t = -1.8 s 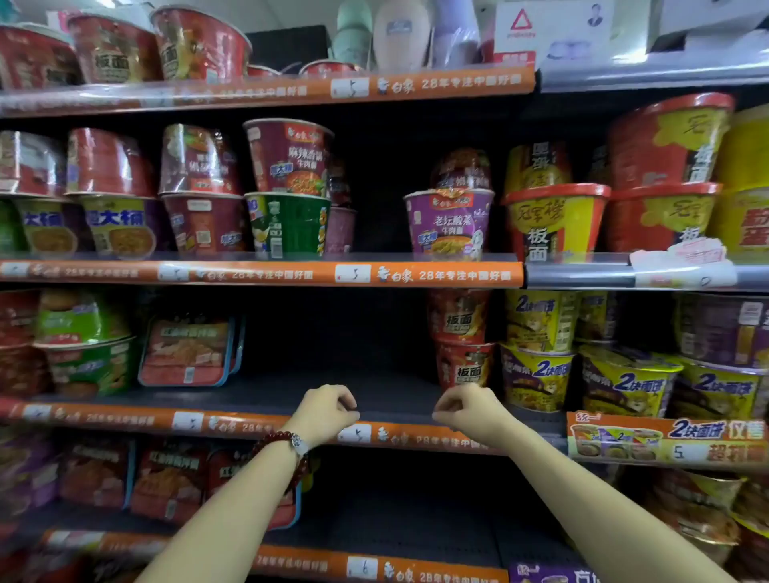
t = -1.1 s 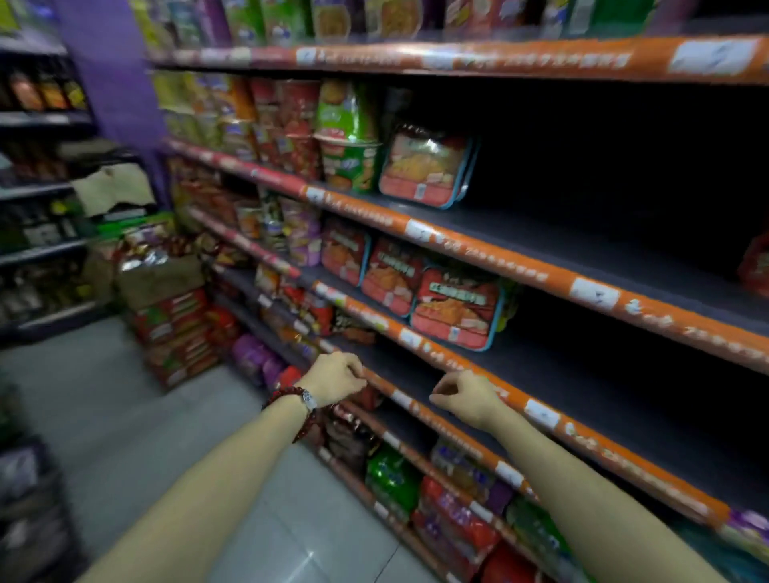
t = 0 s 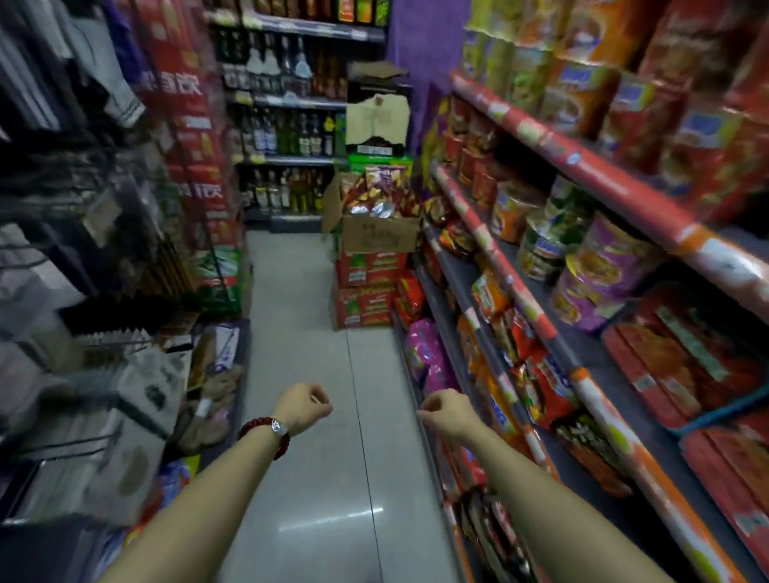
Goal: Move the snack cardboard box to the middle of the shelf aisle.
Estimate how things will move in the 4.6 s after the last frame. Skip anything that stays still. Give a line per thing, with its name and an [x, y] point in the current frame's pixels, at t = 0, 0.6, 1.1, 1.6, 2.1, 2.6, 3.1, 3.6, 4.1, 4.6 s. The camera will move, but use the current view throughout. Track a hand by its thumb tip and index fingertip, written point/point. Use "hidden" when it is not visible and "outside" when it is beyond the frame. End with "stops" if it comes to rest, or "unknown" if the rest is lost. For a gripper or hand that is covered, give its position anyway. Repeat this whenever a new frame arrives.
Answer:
black and red biscuit bag: hidden [358, 192] [358, 192] [358, 192] [358, 192] [358, 194] [357, 194] [348, 188] [346, 180] [330, 174]
black and red biscuit bag: hidden [381, 198] [381, 198] [381, 198] [381, 198] [381, 199] [381, 200] [373, 196] [373, 190] [357, 192]
pink and black biscuit bag: hidden hidden hidden [391, 216] [391, 216] [390, 219] [390, 221] [382, 217] [381, 213] [353, 221]
left hand: [329, 408]/[326, 410] [323, 260]/[322, 262] [340, 208]/[338, 209] [354, 181]/[348, 183] [355, 194]/[338, 195] [348, 199]/[336, 195] [342, 200]/[342, 207] [332, 193]/[332, 199] [332, 188]/[333, 195] [325, 186]/[325, 195]
right hand: [418, 416]/[422, 417] [376, 270]/[379, 276] [392, 218]/[394, 223] [406, 188]/[413, 189] [412, 200]/[422, 202] [411, 203]/[422, 206] [411, 203]/[419, 206] [407, 202]/[410, 206] [408, 197]/[412, 201] [389, 210]/[386, 209]

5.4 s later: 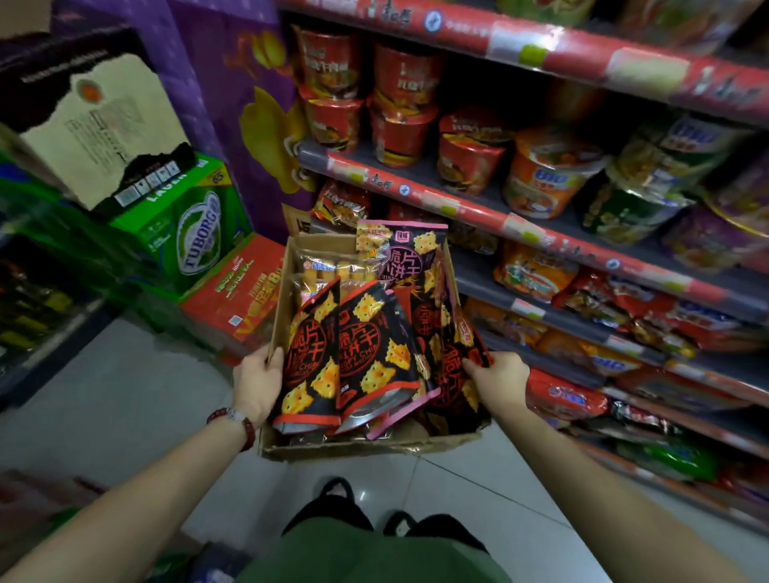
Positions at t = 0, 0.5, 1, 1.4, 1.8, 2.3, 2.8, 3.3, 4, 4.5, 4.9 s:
open cardboard snack box: [373, 347] [459, 391] [548, 424] [670, 515] outside outside outside outside outside outside outside
black and red biscuit bag: [310, 358] [400, 386] [493, 384] [610, 444] [767, 537] outside outside outside outside outside outside
black and red biscuit bag: [373, 351] [462, 398] [545, 433] [664, 526] outside outside outside outside outside outside outside
pink and black biscuit bag: [401, 415] [469, 473] [512, 501] [585, 574] outside outside outside outside outside outside outside
left hand: [277, 347]/[286, 350] [370, 366]/[374, 376] [473, 355]/[470, 368] [599, 404]/[589, 415] [754, 489]/[737, 494] outside outside outside outside outside outside
right hand: [467, 361]/[477, 379] [554, 441]/[557, 454] [623, 530]/[617, 549] outside outside outside outside outside outside outside outside

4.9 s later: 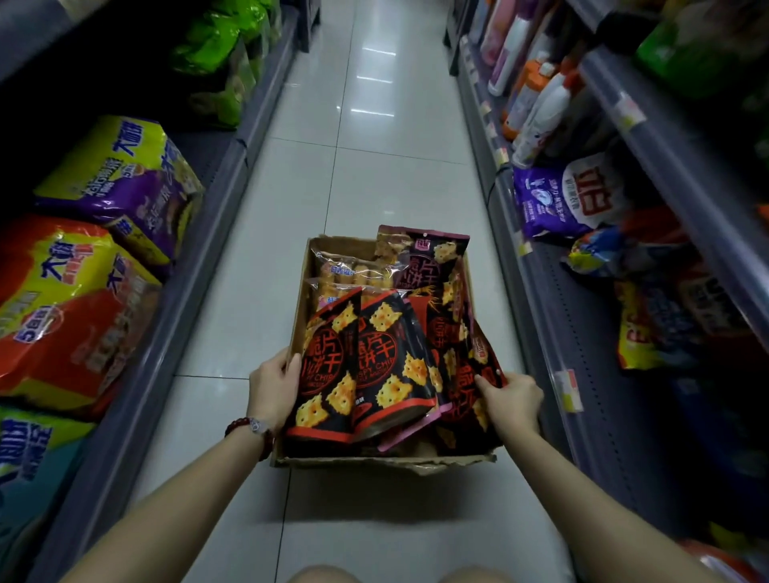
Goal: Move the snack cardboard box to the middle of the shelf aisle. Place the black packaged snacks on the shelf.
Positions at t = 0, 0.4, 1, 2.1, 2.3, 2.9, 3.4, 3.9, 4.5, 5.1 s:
open cardboard snack box: [387, 353] [381, 370] [383, 374] stops
black and red biscuit bag: [327, 367] [323, 385] [330, 389] [327, 393] [327, 393] [331, 381] [332, 377] outside hidden hidden
black and red biscuit bag: [392, 363] [384, 378] [389, 380] [383, 384] [384, 386] [440, 349] [440, 327] outside hidden hidden
pink and black biscuit bag: [412, 429] [407, 439] [412, 438] [388, 392] [388, 392] [388, 392] [388, 392] [388, 392] [388, 392] hidden
left hand: [295, 353]/[302, 359] [295, 368]/[304, 372] [298, 372]/[304, 379] [306, 349]/[307, 345] [304, 353]/[307, 350] [390, 385]/[332, 343] [335, 333]/[323, 305] outside unknown
right hand: [480, 373]/[483, 384] [467, 388]/[470, 402] [472, 391]/[475, 395] [377, 360]/[403, 339] [373, 373]/[392, 354] [447, 344]/[476, 318] [446, 319]/[470, 297] outside unknown

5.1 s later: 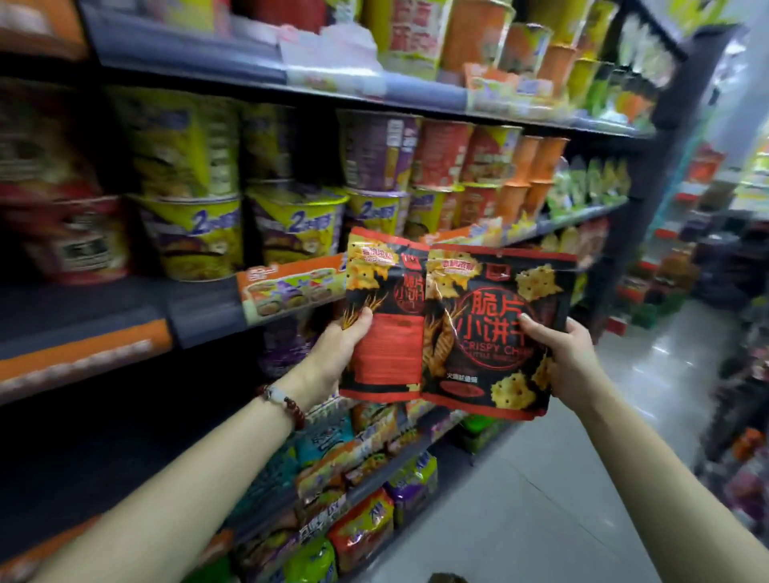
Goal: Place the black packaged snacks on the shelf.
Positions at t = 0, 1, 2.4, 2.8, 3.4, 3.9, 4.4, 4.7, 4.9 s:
black and red biscuit bag: [384, 317] outside outside outside outside outside hidden hidden hidden
black and red biscuit bag: [493, 331] outside outside outside outside outside outside outside outside
left hand: [373, 307]/[385, 320] outside outside outside outside outside outside outside outside
right hand: [516, 318]/[514, 311] outside outside outside outside [18, 306]/[37, 271] outside outside outside

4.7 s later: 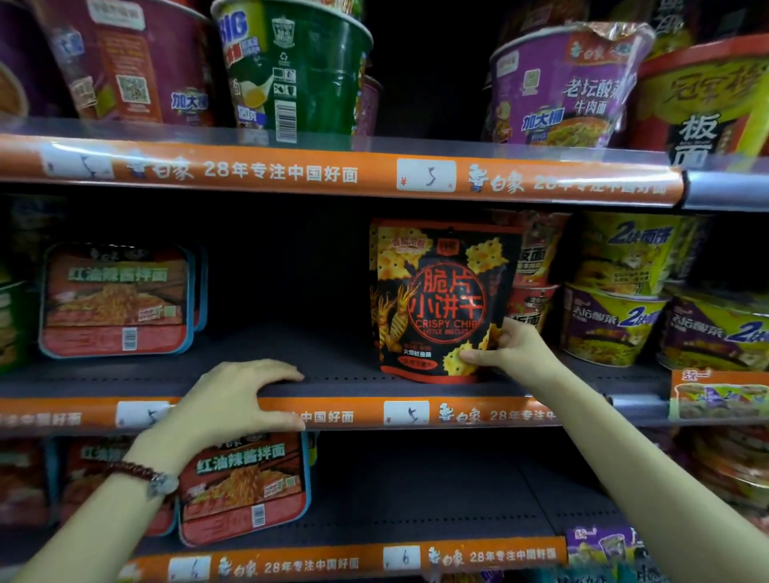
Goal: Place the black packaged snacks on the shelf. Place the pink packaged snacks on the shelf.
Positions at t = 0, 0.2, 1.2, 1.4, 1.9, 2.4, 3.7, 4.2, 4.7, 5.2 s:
black and red biscuit bag: [443, 303] [434, 298] [428, 296] [429, 296] [429, 296] hidden hidden hidden hidden hidden
left hand: [305, 422]/[308, 373] [304, 428]/[306, 367] [320, 418]/[315, 374] [382, 402]/[381, 377] [688, 508]/[678, 492] outside outside outside outside outside
right hand: [459, 357]/[467, 331] [449, 353]/[459, 328] [455, 353]/[478, 335] [492, 374]/[504, 357] [752, 522]/[745, 493] outside outside outside outside outside

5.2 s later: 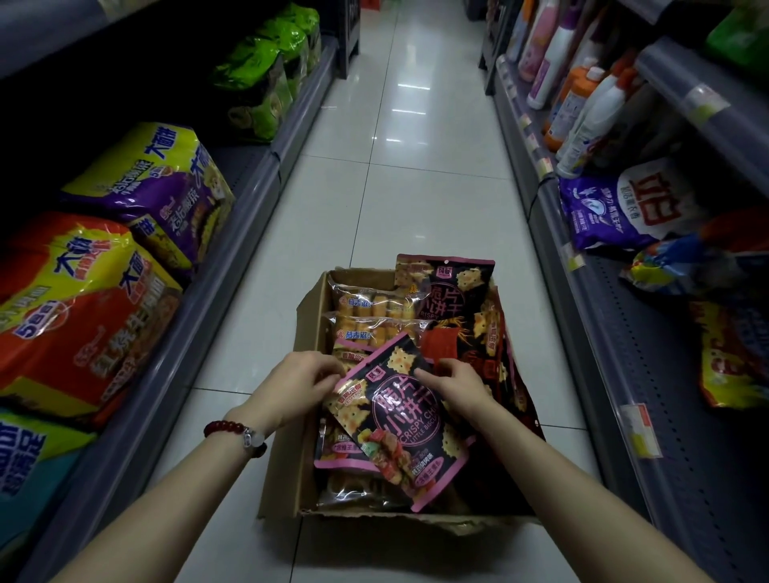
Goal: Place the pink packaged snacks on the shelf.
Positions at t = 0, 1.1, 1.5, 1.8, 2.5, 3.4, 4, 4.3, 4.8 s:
pink and black biscuit bag: [400, 420] [497, 324] [515, 326] [507, 333] [487, 310] hidden hidden hidden hidden
pink and black biscuit bag: [341, 438] [378, 413] [387, 428] [388, 429] [376, 344] hidden hidden hidden hidden
left hand: [343, 370]/[349, 368] [366, 374]/[340, 350] [371, 372]/[358, 353] [384, 402]/[376, 349] [366, 309]/[373, 321] unknown
right hand: [405, 368]/[426, 366] [502, 320]/[527, 301] [527, 323]/[547, 308] [519, 331]/[538, 314] [500, 307]/[505, 295] unknown

